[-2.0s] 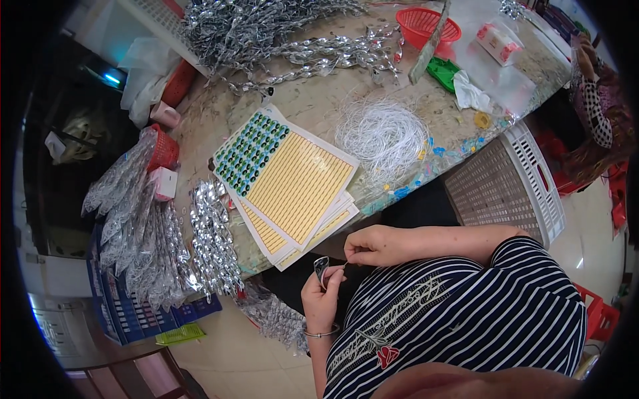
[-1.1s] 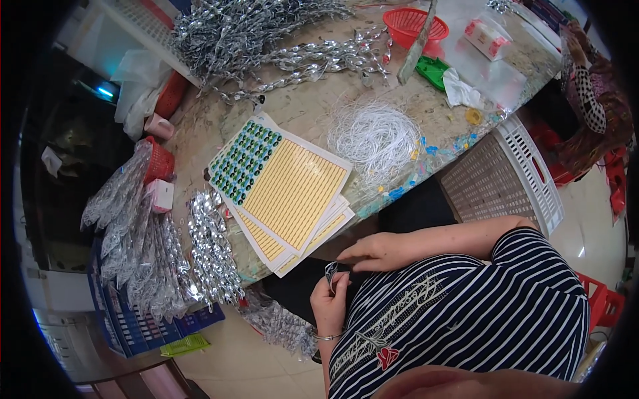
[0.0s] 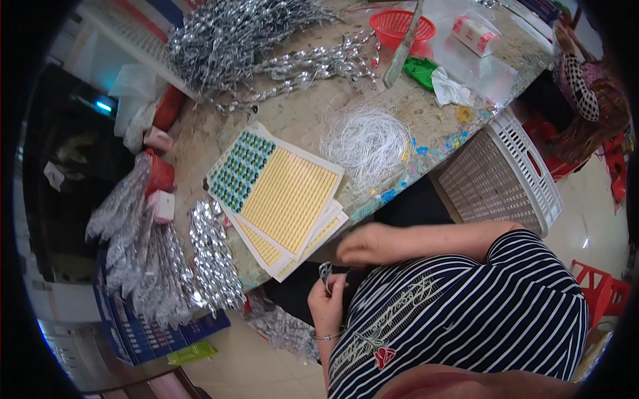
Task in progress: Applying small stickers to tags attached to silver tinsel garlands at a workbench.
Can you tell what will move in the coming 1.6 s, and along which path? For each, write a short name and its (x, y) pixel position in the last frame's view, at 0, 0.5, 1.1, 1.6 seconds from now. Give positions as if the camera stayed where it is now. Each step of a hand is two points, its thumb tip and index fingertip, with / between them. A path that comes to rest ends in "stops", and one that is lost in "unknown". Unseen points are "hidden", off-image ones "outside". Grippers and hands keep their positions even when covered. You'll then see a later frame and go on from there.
twisted silver strip: (326, 275) (349, 263) (349, 256) (337, 261)
left hand: (341, 277)/(342, 278) (357, 273)/(355, 273) (357, 274)/(356, 274) (348, 278)/(350, 277)
right hand: (347, 257)/(347, 254) (295, 231)/(278, 221) (266, 319)/(249, 315) (259, 334)/(241, 332)

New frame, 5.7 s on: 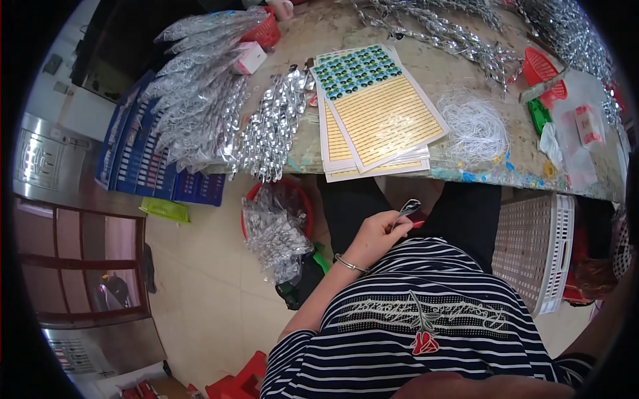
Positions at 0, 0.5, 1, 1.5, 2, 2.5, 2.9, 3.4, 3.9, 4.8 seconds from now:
twisted silver strip: (406, 210) (408, 204) (396, 181) (381, 159) (386, 153) (401, 156) (401, 157) (398, 158) (402, 160) (403, 178)
short white string: hidden hidden hidden (403, 178) (434, 158) (430, 154) (421, 155) (415, 151) (415, 150) (414, 165)
left hand: (408, 227)/(407, 227) (409, 222)/(409, 219) (398, 198)/(399, 197) (398, 174)/(400, 174) (393, 164)/(399, 158) (400, 169)/(406, 158) (401, 169)/(398, 147) (400, 173)/(395, 149) (403, 176)/(402, 154) (401, 196)/(406, 167)

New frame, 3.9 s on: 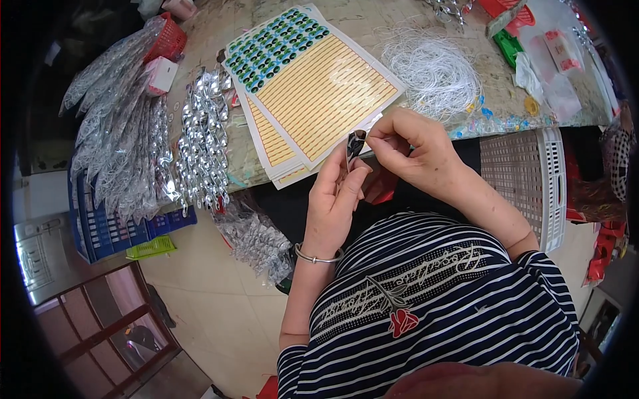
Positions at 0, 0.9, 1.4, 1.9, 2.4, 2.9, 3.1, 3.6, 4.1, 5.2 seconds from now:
twisted silver strip: (353, 149) (361, 169) (337, 195) (315, 219) (294, 242) (292, 243) (293, 243) (296, 242) stops
short white string: (365, 136) (370, 152) (367, 172) (365, 188) (359, 176) (370, 159) (372, 163) (375, 173) (359, 182) (364, 177)
left hand: (360, 170)/(351, 139) (364, 191)/(360, 155) (355, 190)/(358, 180) (323, 212)/(324, 205) (355, 183)/(358, 176) (349, 187)/(353, 182) (351, 190)/(356, 185) (359, 191)/(365, 184) (364, 188)/(368, 185) (356, 187)/(360, 180)
right hand: (375, 144)/(378, 140) (373, 148)/(372, 139) (353, 172)/(355, 173) (412, 165)/(413, 163) (367, 167)/(368, 166) (395, 137)/(392, 138) (397, 131)/(396, 133) (386, 138)/(378, 145) (370, 183)/(368, 177) (374, 172)/(363, 168)

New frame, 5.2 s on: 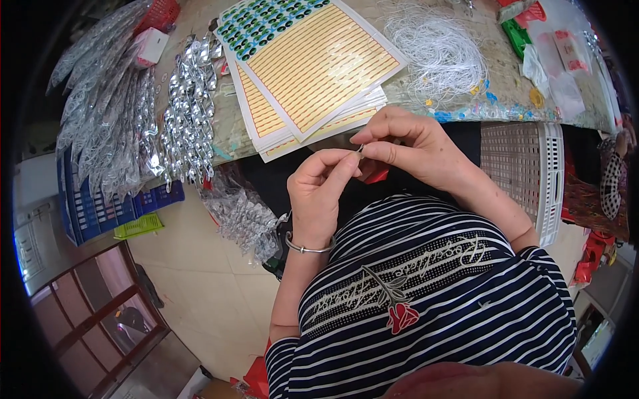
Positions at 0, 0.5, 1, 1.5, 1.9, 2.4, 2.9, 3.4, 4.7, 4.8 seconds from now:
short white string: (359, 151) (367, 145) (350, 153) (348, 151) (354, 154) (347, 152) (345, 150) (349, 150) (364, 155) (364, 152)
right hand: (371, 146)/(359, 141) (387, 132)/(392, 131) (368, 167)/(366, 163) (371, 168)/(362, 162) (366, 149)/(371, 150) (363, 140)/(357, 139) (365, 158)/(361, 148) (363, 153)/(366, 150) (368, 146)/(368, 146) (369, 139)/(369, 142)

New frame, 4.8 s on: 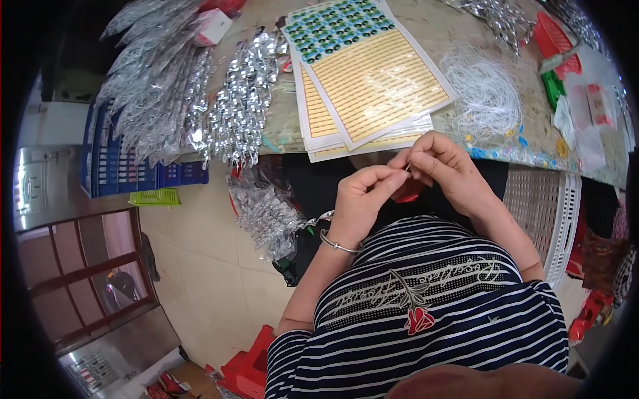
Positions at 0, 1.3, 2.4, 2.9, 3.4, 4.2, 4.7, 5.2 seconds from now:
twisted silver strip: (319, 218) (222, 87) hidden hidden hidden hidden hidden hidden
loose bunch of silver spiral strips: (499, 16) (499, 16) outside outside outside stops
left hand: (399, 179)/(402, 173) (225, 123)/(218, 108) (302, 209)/(303, 198) (332, 204)/(334, 193) (327, 209)/(329, 199) (327, 207)/(330, 197) (333, 205)/(335, 197) (337, 207)/(341, 197)
right hand: (415, 157)/(414, 160) (432, 94)/(426, 100) outside (448, 17)/(452, 3) outside outside outside outside

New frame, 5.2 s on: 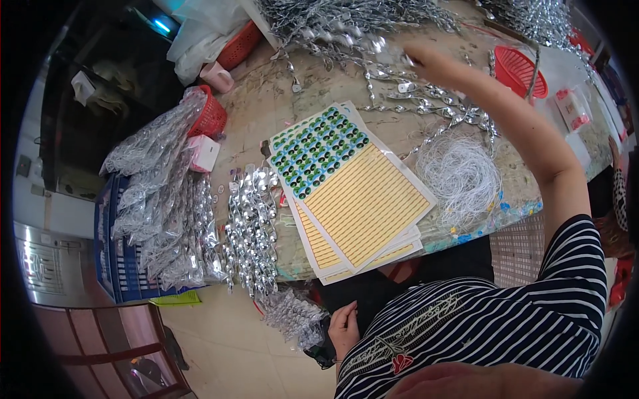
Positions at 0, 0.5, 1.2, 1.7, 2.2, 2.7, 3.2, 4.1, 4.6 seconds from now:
few silver spiral strips: (349, 42) (311, 31) hidden hidden hidden hidden hidden hidden hidden
handful of silver spiral strips: hidden (340, 25) (335, 30) (332, 33) (344, 41) (394, 73) (405, 77) stops
twisted silver strip: hidden hidden hidden hidden hidden hidden (436, 121) (461, 173) (398, 261)
left hand: (353, 311)/(354, 302) (347, 319)/(347, 312) (343, 340)/(342, 331) (344, 332)/(343, 323) (343, 326)/(340, 320) (347, 327)/(346, 320) (347, 328)/(347, 319) (355, 302)/(339, 290) (401, 279)/(403, 268)
right hand: (409, 65)/(405, 54) (331, 54)/(334, 16) (345, 62)/(335, 38) (359, 40)/(348, 32) (390, 43)/(373, 29) (462, 103)/(444, 79) (470, 123)/(462, 96) (540, 120)/(525, 121) (437, 202)/(433, 194)

